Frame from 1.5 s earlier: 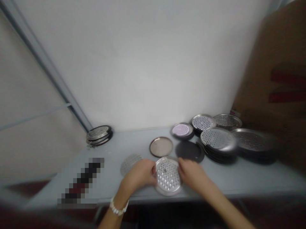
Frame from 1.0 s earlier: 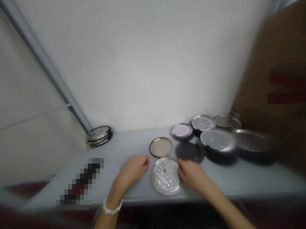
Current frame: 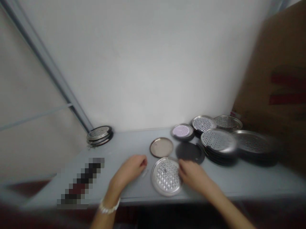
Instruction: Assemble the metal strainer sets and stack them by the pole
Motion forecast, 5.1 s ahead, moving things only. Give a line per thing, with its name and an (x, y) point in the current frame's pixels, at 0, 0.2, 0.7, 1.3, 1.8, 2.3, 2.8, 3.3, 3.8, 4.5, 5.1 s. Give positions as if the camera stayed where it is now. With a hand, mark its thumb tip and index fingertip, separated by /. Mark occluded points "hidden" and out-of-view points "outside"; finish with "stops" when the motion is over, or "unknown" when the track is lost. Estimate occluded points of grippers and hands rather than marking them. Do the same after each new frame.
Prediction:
perforated steel lid with rim: (167, 176) (167, 176) (167, 176) (167, 176) (167, 179) (165, 180) (164, 173) (161, 168) (163, 147) stops
solid round steel tray: (162, 148) (162, 148) (162, 148) (162, 148) (161, 147) (159, 150) (156, 148) (154, 146) (155, 149) (163, 174) (166, 175)
left hand: (143, 166)/(145, 167) (134, 162)/(137, 162) (128, 164)/(129, 162) (131, 161)/(131, 159) (153, 162)/(158, 155) (152, 158)/(154, 159) (151, 156)/(153, 157) (148, 151)/(149, 153) (147, 154)/(148, 155) (152, 181)/(155, 186) (137, 164)/(143, 156)
right hand: (181, 169)/(181, 170) (181, 169)/(181, 170) (181, 169)/(181, 171) (184, 170)/(181, 171) (186, 171)/(182, 170) (183, 171)/(180, 172) (182, 168)/(177, 171) (174, 201)/(160, 203) (171, 183)/(161, 177) (178, 165)/(172, 151) (174, 179)/(169, 160)

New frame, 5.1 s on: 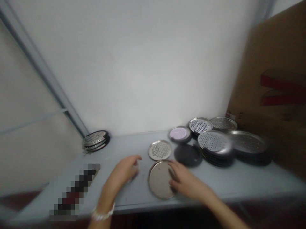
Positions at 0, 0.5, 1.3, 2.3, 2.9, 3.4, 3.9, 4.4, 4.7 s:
flat perforated metal disc: (127, 171) (127, 170) (130, 165) (166, 181) (163, 176) stops
left hand: (135, 170)/(141, 160) (128, 168)/(131, 161) (133, 172)/(133, 161) (166, 198)/(169, 176) (155, 172)/(161, 166) (150, 171)/(155, 169) (151, 171)/(157, 166) (150, 171)/(158, 164) (151, 171)/(158, 167)
right hand: (172, 183)/(167, 163) (176, 172)/(169, 163) (176, 171)/(170, 164) (176, 168)/(172, 163) (172, 172)/(169, 168) (163, 190)/(160, 173) (165, 191)/(162, 175) (165, 189)/(163, 175) (165, 194)/(162, 178)

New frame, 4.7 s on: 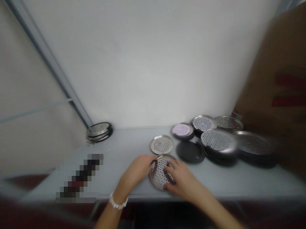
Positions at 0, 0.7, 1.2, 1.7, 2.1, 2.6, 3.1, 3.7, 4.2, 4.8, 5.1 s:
left hand: (152, 165)/(159, 162) (153, 164)/(159, 164) (151, 165)/(161, 156) (143, 163)/(149, 157) (142, 165)/(146, 161) (143, 161)/(143, 164) (137, 160)/(138, 162) (151, 155)/(159, 150) (151, 155)/(153, 156) stops

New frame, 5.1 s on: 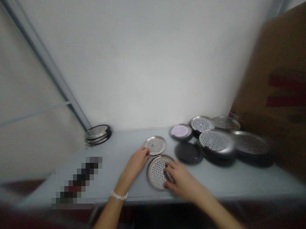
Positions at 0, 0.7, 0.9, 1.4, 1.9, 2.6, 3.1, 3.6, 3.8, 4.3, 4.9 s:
perforated steel lid with rim: (155, 146) (149, 145) (149, 142) (148, 137) (155, 144) (161, 157) (162, 167) stops
left hand: (148, 156)/(150, 156) (145, 154)/(146, 155) (144, 148)/(145, 148) (143, 143)/(143, 144) (142, 139)/(141, 143) (148, 148)/(151, 150) (151, 161)/(152, 164) (153, 160)/(154, 162) (154, 161)/(154, 164) (154, 159)/(154, 161) (155, 165)/(153, 164)
right hand: (165, 185)/(163, 175) (164, 184)/(163, 175) (164, 184)/(164, 176) (163, 180)/(162, 171) (169, 163)/(165, 159) (167, 172)/(173, 150) (171, 184)/(170, 157) (171, 187)/(169, 163) (172, 188)/(169, 163) (171, 187)/(169, 164) (173, 188)/(169, 161)

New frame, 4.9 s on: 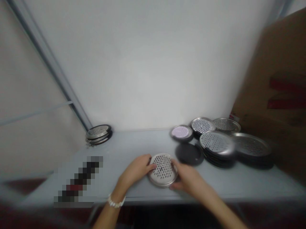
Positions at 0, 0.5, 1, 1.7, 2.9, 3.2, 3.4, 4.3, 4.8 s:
left hand: (156, 165)/(154, 165) (157, 168)/(153, 163) (158, 185)/(161, 160) (155, 188)/(160, 161) (152, 181)/(158, 161) unknown
right hand: (173, 188)/(169, 162) (172, 188)/(169, 164) (171, 187)/(170, 162) (170, 187)/(172, 165) (174, 180)/(172, 165) (175, 178)/(172, 166) (175, 178)/(175, 171) (175, 175)/(173, 168) (172, 178)/(174, 166)

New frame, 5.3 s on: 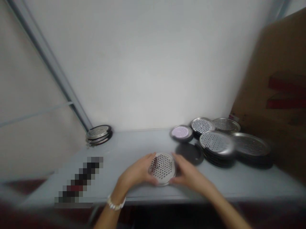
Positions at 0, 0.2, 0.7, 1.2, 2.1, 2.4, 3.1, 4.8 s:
black round base: (189, 153) (189, 153) (189, 153) (189, 153) (185, 154) (183, 154) (185, 161) (174, 169)
right hand: (171, 182)/(170, 153) (171, 186)/(169, 154) (171, 186)/(167, 157) (171, 178)/(169, 155) (189, 163)/(191, 161) (190, 167)/(187, 162) (188, 175)/(189, 171) (174, 189)/(174, 165)

